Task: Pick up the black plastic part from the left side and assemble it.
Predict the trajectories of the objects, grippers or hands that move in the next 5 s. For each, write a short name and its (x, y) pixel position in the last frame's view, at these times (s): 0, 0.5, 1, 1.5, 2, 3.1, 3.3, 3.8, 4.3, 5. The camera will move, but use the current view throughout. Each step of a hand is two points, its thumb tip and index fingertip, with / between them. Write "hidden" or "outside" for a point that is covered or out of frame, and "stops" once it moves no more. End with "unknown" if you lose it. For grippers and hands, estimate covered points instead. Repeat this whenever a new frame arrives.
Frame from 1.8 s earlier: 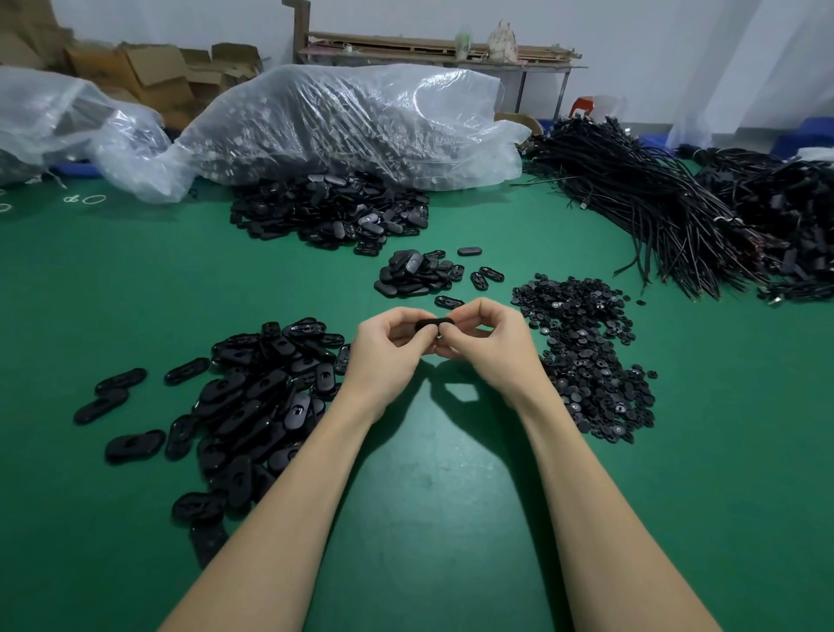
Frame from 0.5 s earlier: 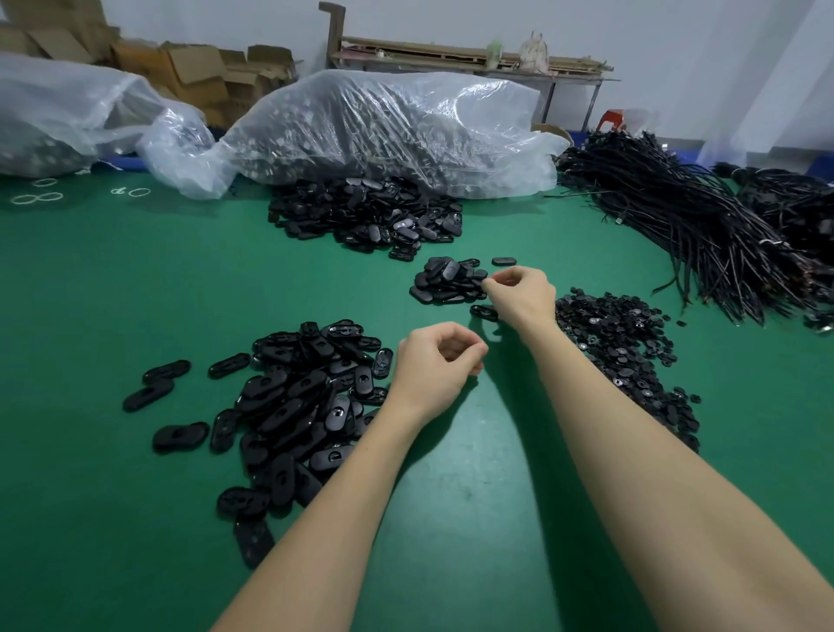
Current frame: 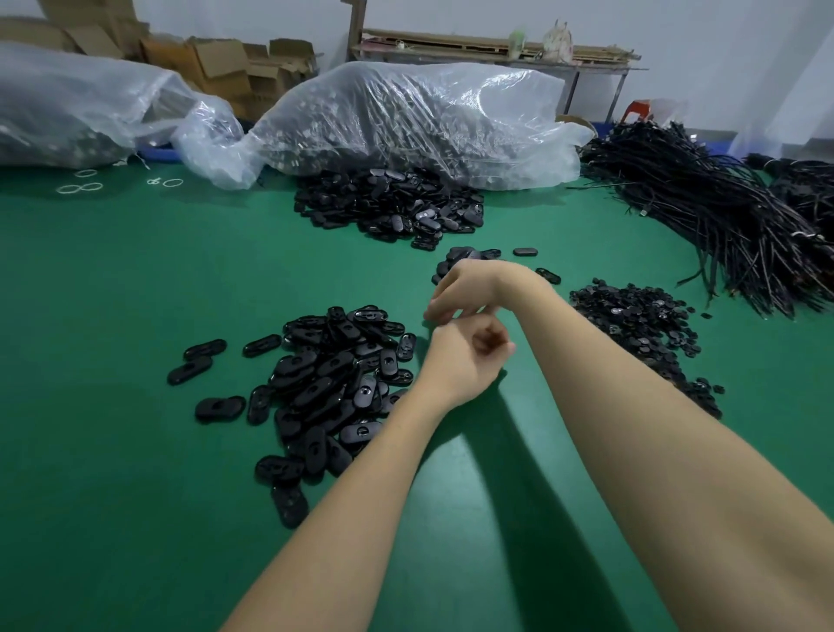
black oval plastic shell: hidden (425, 334) (509, 324) (508, 328) (502, 322) stops
small black round button: hidden hidden hidden hidden hidden hidden hidden (530, 312) (520, 317) (509, 318)
left hand: (503, 346)/(502, 351) (489, 348)/(497, 348) (499, 320)/(491, 304) (507, 331)/(510, 311) (497, 321)/(496, 312) (490, 331)/(499, 310) (492, 331)/(498, 310) (495, 326)/(500, 308) (501, 332)/(506, 309) (510, 334)/(510, 308)
right hand: (424, 313)/(430, 313) (431, 314)/(436, 310) (510, 313)/(510, 310) (506, 320)/(508, 313) (607, 330)/(598, 324) (599, 325)/(590, 324) (603, 320)/(593, 320) (534, 310)/(529, 307) (520, 317)/(521, 317) (512, 314)/(511, 315)

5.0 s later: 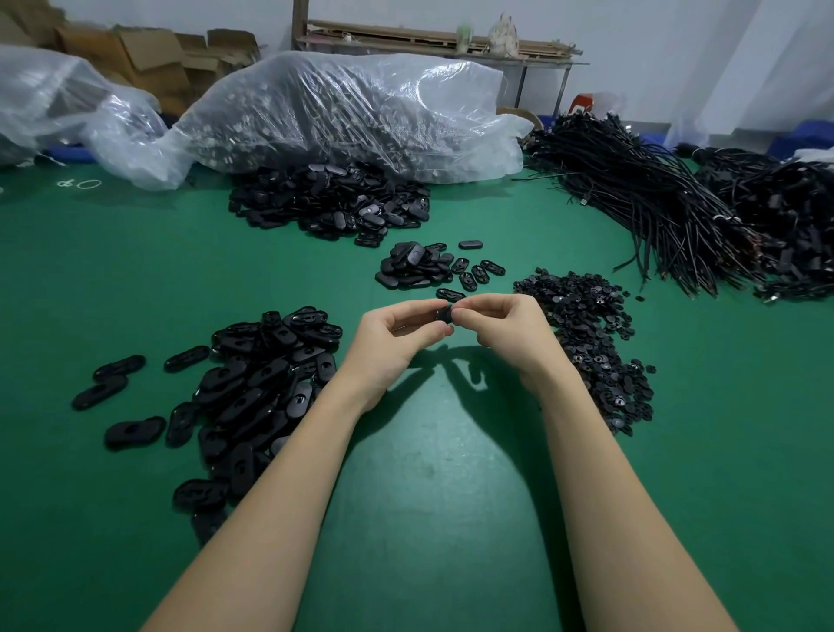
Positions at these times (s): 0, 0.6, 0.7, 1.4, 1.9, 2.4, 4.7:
black oval plastic shell: (444, 314) (437, 318) (435, 318) (432, 319) (431, 320) (468, 290) hidden
left hand: (449, 329)/(449, 303) (432, 325)/(444, 311) (430, 325)/(439, 314) (432, 328)/(438, 315) (430, 326)/(437, 316) (416, 325)/(425, 323) (448, 345)/(445, 341)
right hand: (453, 309)/(452, 309) (442, 319)/(452, 316) (440, 322)/(448, 318) (441, 323)/(448, 322) (438, 323)/(445, 323) (477, 288)/(481, 288) (415, 282)/(412, 283)

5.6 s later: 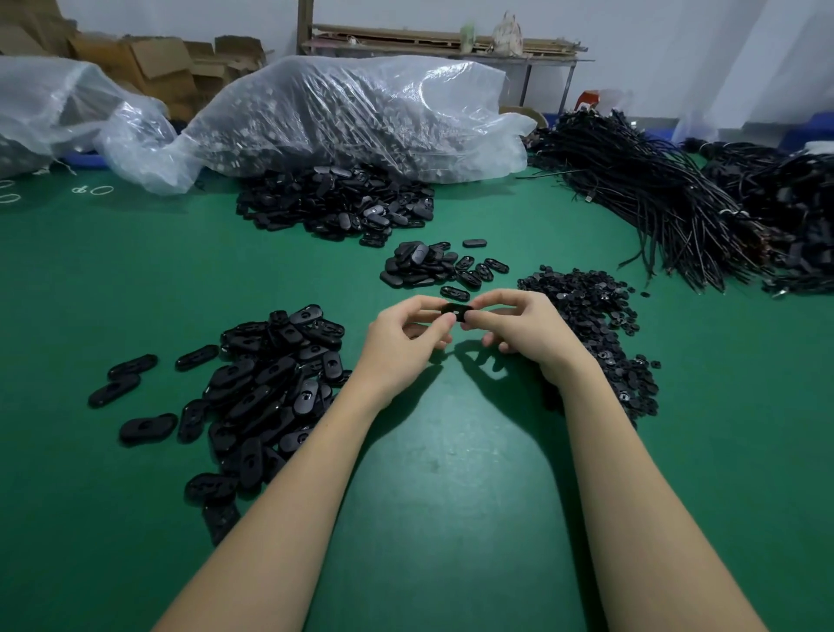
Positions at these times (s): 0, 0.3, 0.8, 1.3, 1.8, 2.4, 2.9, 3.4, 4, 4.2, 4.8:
black oval plastic shell: (456, 311) (456, 319) (457, 324) (442, 310) (439, 315) (428, 306) (434, 312) (437, 310) (433, 315) stops
small black round button: hidden hidden hidden hidden (513, 305) (448, 309) (442, 313) hidden hidden hidden hidden
left hand: (449, 314)/(451, 306) (442, 318)/(442, 313) (443, 323)/(445, 321) (425, 314)/(439, 299) (430, 316)/(433, 301) (435, 319)/(434, 285) (425, 308)/(431, 300) (430, 309)/(428, 303) (430, 322)/(435, 309) (434, 321)/(435, 311) (438, 325)/(437, 313)
right hand: (466, 315)/(469, 310) (519, 299)/(518, 307) (553, 332)/(548, 329) (555, 336)/(542, 331) (523, 310)/(513, 299) (447, 316)/(445, 306) (441, 318)/(444, 315) (444, 314)/(445, 312) (439, 319)/(446, 314) (441, 321)/(445, 312) (445, 323)/(447, 317)

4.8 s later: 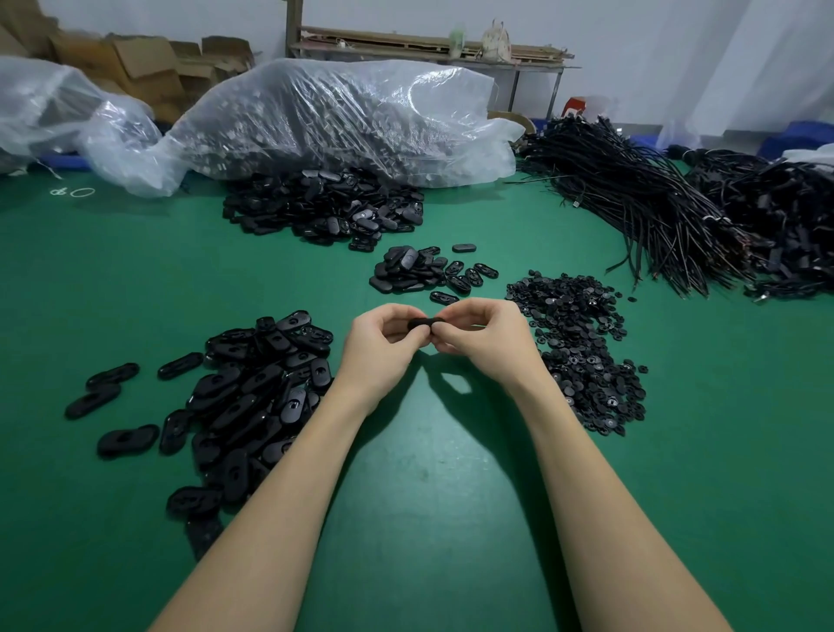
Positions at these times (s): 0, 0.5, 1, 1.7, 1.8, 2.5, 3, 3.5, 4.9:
left hand: (428, 331)/(427, 319) (428, 329)/(428, 321) (426, 328)/(427, 323) (426, 330)/(427, 325) (426, 331)/(427, 326) (423, 327)/(429, 323) (427, 340)/(431, 329) (425, 336)/(428, 329) (407, 350)/(406, 335)
right hand: (435, 329)/(437, 323) (436, 333)/(440, 327) (435, 333)/(440, 327) (433, 338)/(439, 332) (433, 338)/(439, 332) (439, 329)/(436, 328) (434, 341)/(441, 336) (432, 339)/(438, 338) (326, 320)/(336, 315)

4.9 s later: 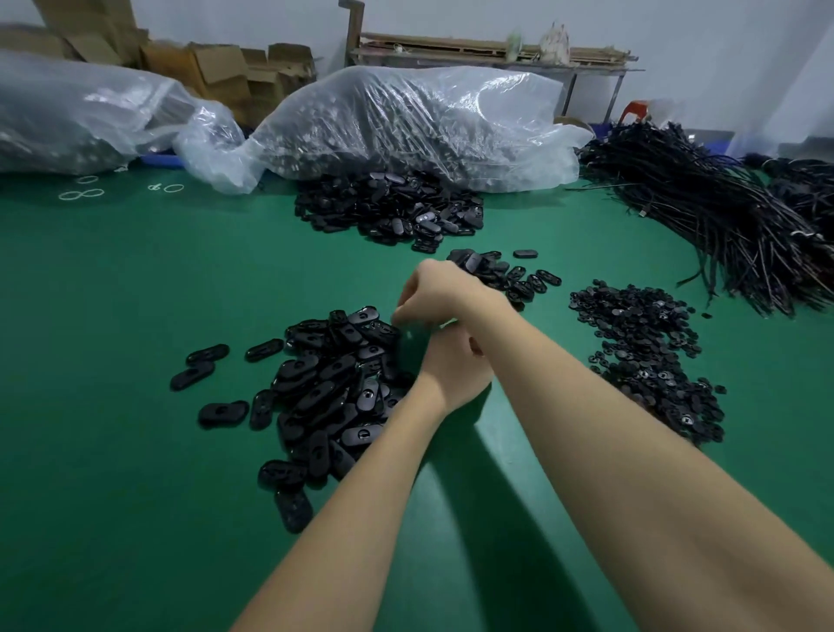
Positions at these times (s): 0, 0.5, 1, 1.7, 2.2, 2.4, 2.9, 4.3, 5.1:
black oval plastic shell: hidden (457, 299) (495, 325) (494, 323) (501, 326) (496, 320) stops
small black round button: hidden hidden hidden hidden (545, 307) (507, 315) (513, 308) hidden hidden
left hand: (471, 352)/(469, 337) (485, 345)/(497, 343) (487, 321)/(491, 318) (482, 328)/(487, 313) (488, 329)/(498, 318) (490, 329)/(496, 313) (483, 325)/(486, 312) (494, 321)/(492, 305) (486, 320)/(492, 309)
right hand: (396, 317)/(403, 313) (462, 296)/(459, 298) (500, 334)/(498, 321) (609, 346)/(591, 334) (552, 313)/(548, 303) (511, 324)/(506, 309) (510, 318)/(511, 308) (504, 320)/(505, 315) (501, 321)/(506, 317)

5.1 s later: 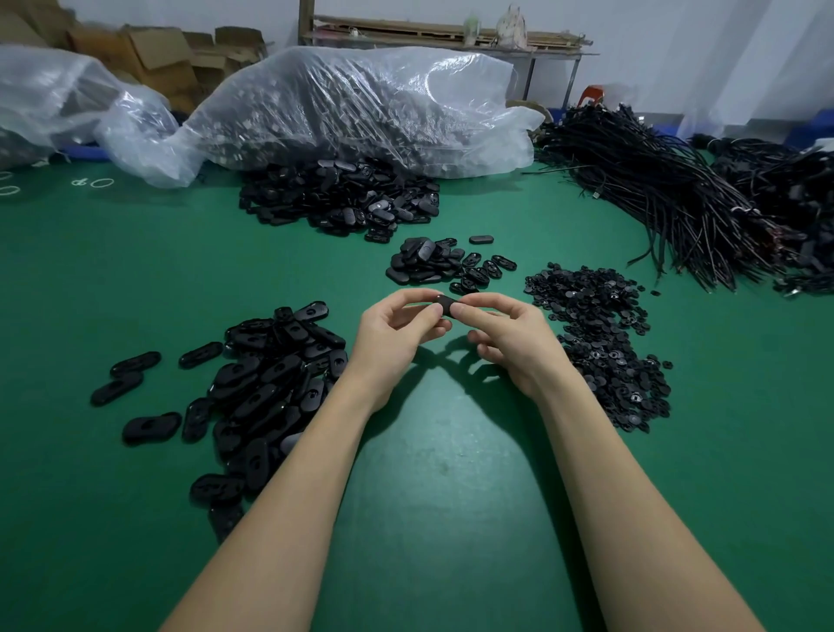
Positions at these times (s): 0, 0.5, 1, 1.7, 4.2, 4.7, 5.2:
black oval plastic shell: hidden hidden hidden hidden (377, 267) (439, 314) (442, 320)
left hand: (436, 309)/(441, 297) (439, 322)/(440, 311) (439, 323)/(442, 312) (442, 325)/(445, 312) (430, 311)/(429, 315) (434, 316)/(433, 292) (443, 326)/(444, 309)
right hand: (451, 310)/(457, 305) (447, 322)/(449, 313) (450, 323)/(455, 321) (454, 324)/(461, 322) (389, 273)/(386, 270) (455, 312)/(452, 305) (480, 317)/(477, 317)

